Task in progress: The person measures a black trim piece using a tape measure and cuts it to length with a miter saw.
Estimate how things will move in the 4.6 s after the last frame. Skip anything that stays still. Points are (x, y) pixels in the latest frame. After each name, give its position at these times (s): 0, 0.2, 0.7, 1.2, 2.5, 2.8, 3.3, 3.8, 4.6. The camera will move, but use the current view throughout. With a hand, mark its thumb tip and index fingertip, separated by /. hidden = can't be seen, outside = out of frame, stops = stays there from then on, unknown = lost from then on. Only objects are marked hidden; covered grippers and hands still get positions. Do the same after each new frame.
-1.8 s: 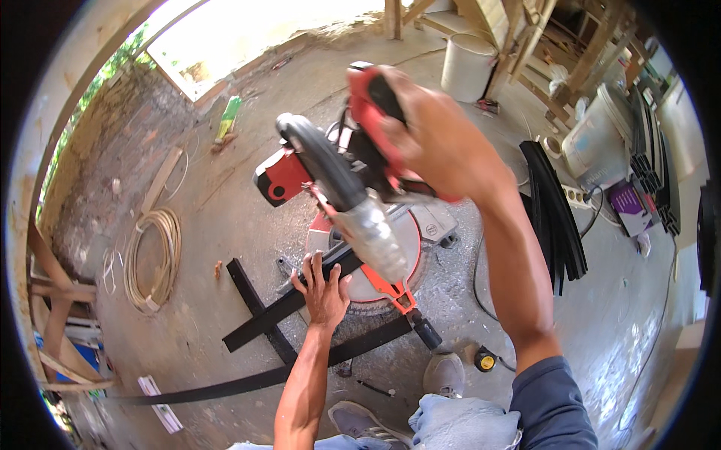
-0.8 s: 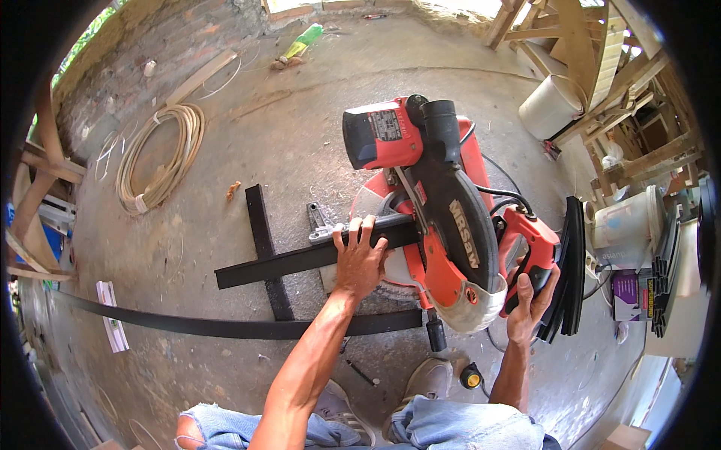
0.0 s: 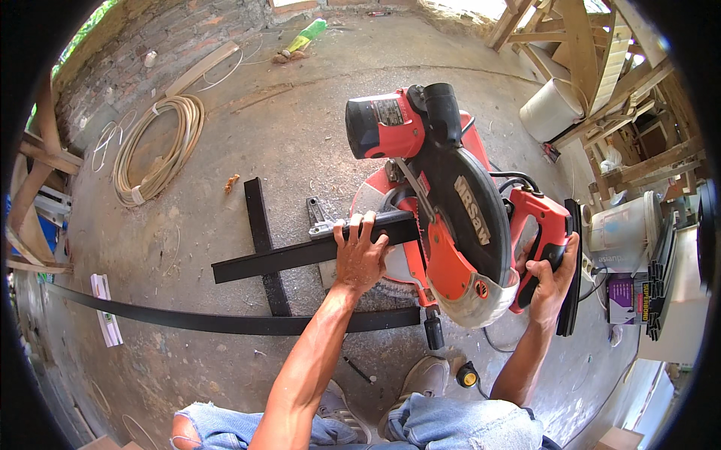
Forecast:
right hand: (533, 263)/(556, 230) (535, 262)/(552, 240) (545, 239)/(541, 232) (543, 242)/(536, 238) (550, 238)/(538, 236) (551, 241)/(538, 240) (535, 232)/(527, 231) (575, 201)/(531, 213) (571, 203)/(529, 203)

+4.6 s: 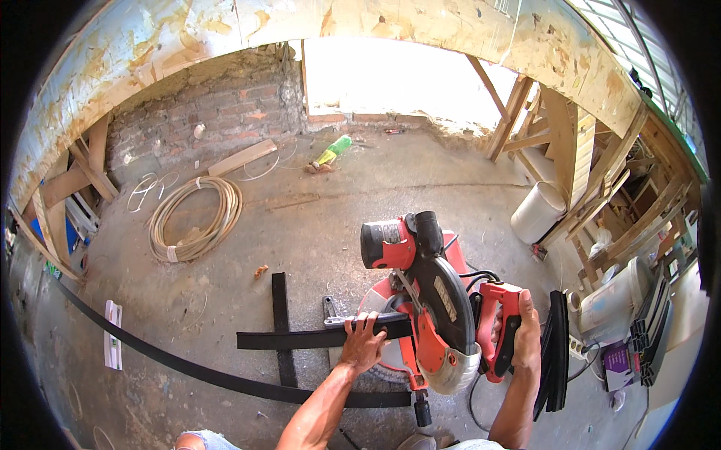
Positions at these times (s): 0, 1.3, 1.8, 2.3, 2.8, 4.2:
right hand: (530, 291)/(500, 297) (531, 298)/(497, 318) (530, 299)/(495, 319) (529, 301)/(496, 315) (530, 302)/(495, 322) (527, 307)/(494, 326)

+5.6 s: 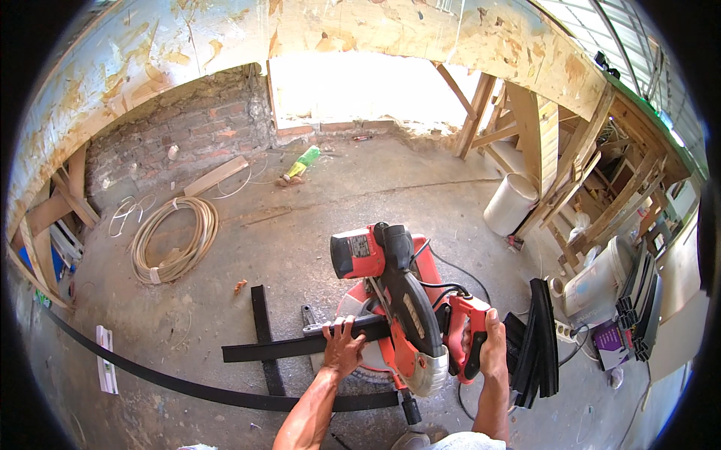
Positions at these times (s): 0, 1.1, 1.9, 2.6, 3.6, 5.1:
red and black miter saw: (403, 306) (404, 307) (404, 311) (401, 256) stops
short black trim piece: (306, 345) (308, 344) (306, 345) (306, 343) (255, 325) (214, 329)
left hand: (362, 347)/(363, 339) (364, 346)/(364, 338) (367, 344)/(362, 337) (348, 353)/(350, 332) (219, 302)/(225, 300) (222, 312)/(227, 309)
right hand: (498, 309)/(466, 329) (499, 314)/(468, 331) (495, 330)/(463, 338) (456, 208)/(447, 229) outside/(448, 439) (319, 373)/(322, 327)

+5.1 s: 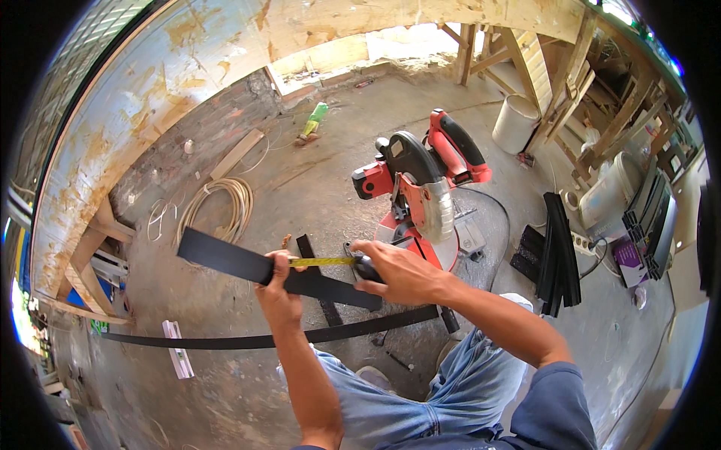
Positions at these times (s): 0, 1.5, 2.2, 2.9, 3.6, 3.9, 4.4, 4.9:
short black trim piece: (276, 273) (290, 285) (277, 294) stops
black and yellow tape measure: (367, 268) (400, 296) (422, 269) (430, 263) (433, 262) stops
left hand: (280, 257)/(283, 255) (245, 283)/(288, 257) (185, 310)/(212, 284) (188, 306)/(211, 285) (190, 305)/(212, 283) (190, 305)/(212, 283) (191, 304)/(214, 282) (189, 304)/(222, 277)
right hand: (364, 287)/(360, 250) (402, 293)/(401, 280) (417, 284)/(408, 258) (417, 283)/(411, 257) stops

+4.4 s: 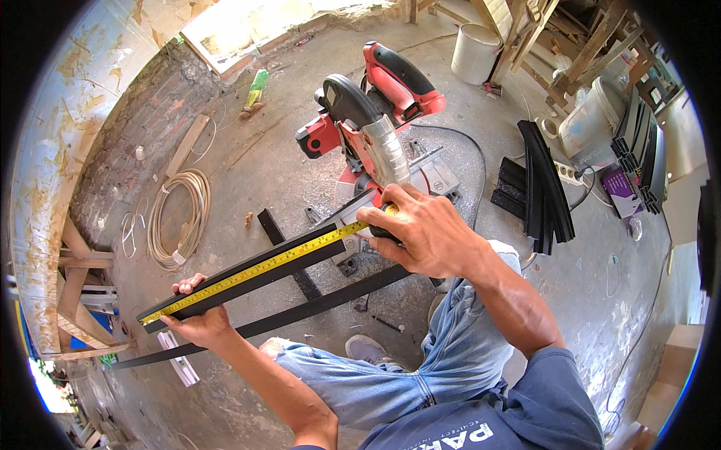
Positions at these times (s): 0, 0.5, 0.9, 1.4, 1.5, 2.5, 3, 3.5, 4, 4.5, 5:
red and black miter saw: (365, 132) (365, 132) (365, 132) (365, 132) (365, 132) (365, 132) (365, 132) (365, 132) (365, 132) (383, 166) (392, 175)
short black trim piece: (243, 278) (238, 284) (260, 254) (322, 270) (317, 263) (324, 243) stops
black and yellow tape measure: (385, 222) (386, 221) (474, 184) hidden hidden (480, 292) (480, 292) (480, 292) (480, 292) hidden hidden
left hand: (159, 316)/(175, 288) (155, 318)/(178, 281) (265, 248)/(272, 256) (349, 263)/(327, 248) (345, 258)/(326, 242) (348, 243)/(342, 219) (342, 241)/(345, 221) (354, 231)/(355, 214) (362, 227)/(359, 214) (368, 228)/(364, 216) (374, 225)/(368, 216)
right hand: (379, 242)/(365, 213) (379, 242)/(363, 212) (462, 197)/(464, 166) (471, 292)/(486, 276) (467, 290)/(480, 273) (367, 239)/(365, 222) (363, 236)/(361, 220) (370, 232)/(368, 215) (375, 51)/(386, 40) (445, 155)/(454, 125) (459, 181)/(470, 167)

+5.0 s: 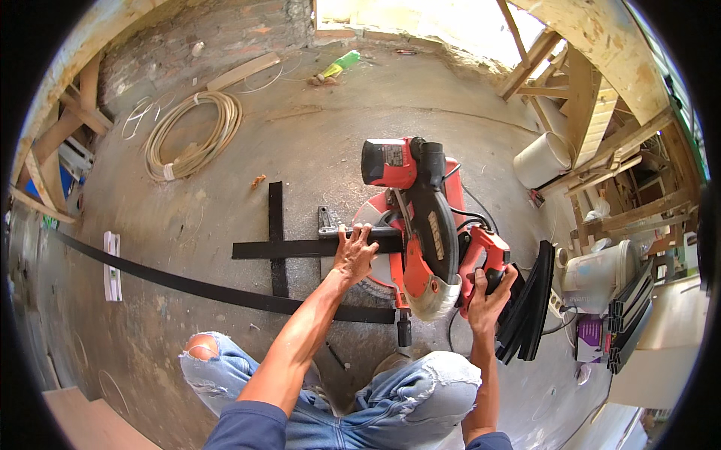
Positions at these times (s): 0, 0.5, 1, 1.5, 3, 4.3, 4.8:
right hand: (482, 270)/(498, 264) (491, 252)/(504, 246) (491, 257)/(502, 251) (519, 233)/(486, 245) (517, 229)/(483, 244) stops

